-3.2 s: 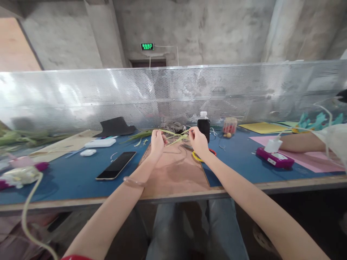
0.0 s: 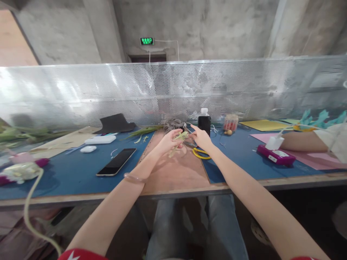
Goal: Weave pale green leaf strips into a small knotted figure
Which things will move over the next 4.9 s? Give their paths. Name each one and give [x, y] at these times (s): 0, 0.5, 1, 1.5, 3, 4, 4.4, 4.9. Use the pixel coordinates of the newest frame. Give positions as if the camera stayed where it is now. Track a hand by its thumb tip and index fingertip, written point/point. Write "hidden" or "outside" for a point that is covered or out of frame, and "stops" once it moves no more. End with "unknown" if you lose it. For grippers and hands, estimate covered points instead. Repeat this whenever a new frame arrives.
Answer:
left hand: [184, 141]/[183, 129] [184, 143]/[184, 130] [183, 144]/[185, 132] [181, 140]/[179, 131] [183, 139]/[185, 138] [177, 139]/[178, 140] stops
right hand: [189, 133]/[189, 128] [184, 138]/[183, 135] [183, 141]/[184, 139] [182, 139]/[183, 140] [182, 142]/[185, 143] [180, 138]/[179, 139] stops

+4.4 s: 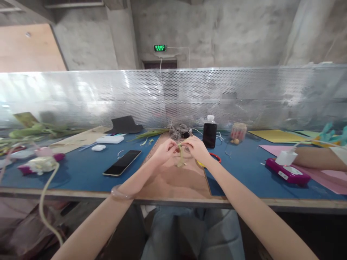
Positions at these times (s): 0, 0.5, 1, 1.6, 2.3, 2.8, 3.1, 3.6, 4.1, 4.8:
left hand: [178, 145]/[179, 146] [178, 146]/[179, 147] [178, 146]/[178, 146] [179, 150]/[178, 144] [180, 153]/[180, 145] [177, 148]/[178, 149] stops
right hand: [182, 144]/[182, 145] [183, 143]/[183, 145] [186, 141]/[184, 139] [179, 148]/[180, 148] [181, 147]/[181, 146] [179, 149]/[179, 148] [179, 150]/[180, 147] [179, 151]/[179, 148] [179, 151]/[180, 149] [180, 148]/[181, 149]

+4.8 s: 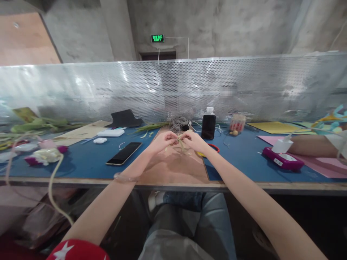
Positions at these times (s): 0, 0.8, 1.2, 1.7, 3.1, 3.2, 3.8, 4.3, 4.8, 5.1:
pale green woven leaf strips: [179, 141] [178, 140] [179, 138] [184, 154] [182, 145] [181, 145] [181, 146] stops
left hand: [178, 139]/[178, 139] [177, 136]/[177, 138] [178, 137]/[176, 138] [182, 150]/[183, 152] [178, 145]/[178, 148] [178, 144]/[178, 147] [180, 144]/[178, 148] [180, 147]/[177, 150] stops
right hand: [180, 138]/[180, 139] [180, 135]/[181, 137] [180, 137]/[180, 138] [191, 154]/[187, 155] [182, 143]/[183, 149] [182, 144]/[183, 148] [184, 147]/[185, 150] [185, 146]/[186, 147] [186, 148]/[184, 148] [185, 148]/[183, 150]

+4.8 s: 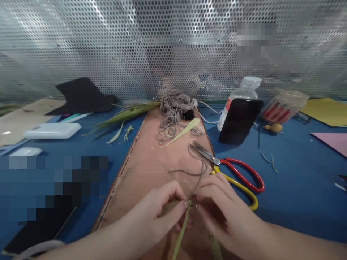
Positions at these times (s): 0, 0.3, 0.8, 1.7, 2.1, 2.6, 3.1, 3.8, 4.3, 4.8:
pale green woven leaf strips: [190, 204] [190, 204] [190, 205] [190, 205] [191, 204] [191, 203] [191, 202] [192, 207] [193, 206] [194, 199]
left hand: [188, 201]/[186, 211] [188, 207]/[186, 214] [191, 210]/[188, 212] [190, 207]/[189, 208] [191, 205]/[188, 207] [187, 200]/[185, 209] [187, 198]/[187, 206] [188, 203]/[188, 213] [188, 205]/[187, 216] [191, 200]/[189, 208]
right hand: [203, 204]/[197, 208] [200, 203]/[195, 209] [201, 208]/[192, 206] [203, 205]/[199, 217] [203, 205]/[198, 215] [206, 205]/[201, 217] [204, 204]/[199, 213] [200, 201]/[191, 208] [203, 201]/[195, 211] [197, 210]/[206, 213]

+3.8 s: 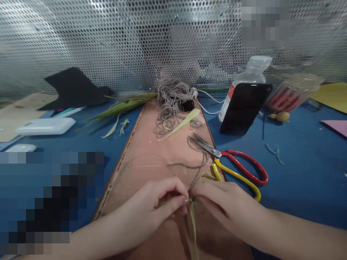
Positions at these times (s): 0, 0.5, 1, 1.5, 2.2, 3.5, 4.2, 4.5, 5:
pale green woven leaf strips: [192, 201] [192, 201] [194, 195] [193, 191] [191, 196] [190, 199] [192, 203] [192, 203] [194, 208]
left hand: [187, 198]/[187, 208] [187, 200]/[187, 212] [190, 195]/[188, 204] [182, 192]/[189, 190] [178, 198]/[185, 204] [179, 199]/[184, 209] [180, 196]/[184, 208] [178, 197]/[187, 206] [177, 197]/[188, 195]
right hand: [200, 195]/[191, 202] [203, 196]/[195, 206] [197, 206]/[206, 208] [203, 199]/[192, 200] [210, 201]/[193, 204] [206, 206]/[194, 208] [203, 203]/[188, 193] [200, 205]/[182, 194] [201, 219]/[187, 209]

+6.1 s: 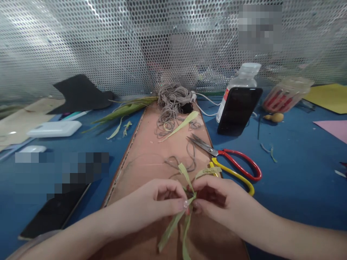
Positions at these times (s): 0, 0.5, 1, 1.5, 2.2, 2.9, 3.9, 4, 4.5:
pale green woven leaf strips: [192, 199] [193, 192] [194, 199] [192, 197] [190, 191] [190, 190] [188, 194] stops
left hand: [189, 203]/[186, 210] [186, 190]/[183, 200] [187, 208]/[188, 214] [189, 201]/[186, 203] [190, 193]/[189, 205] [193, 190]/[192, 201] [193, 199]/[189, 194] [194, 200]/[190, 195] [191, 190]/[182, 195]
right hand: [195, 203]/[190, 199] [201, 191]/[199, 196] [205, 207]/[199, 208] [199, 202]/[203, 206] [208, 195]/[194, 182] [185, 239]/[181, 241] [193, 203]/[204, 220] [193, 203]/[203, 220] [198, 216]/[195, 214]

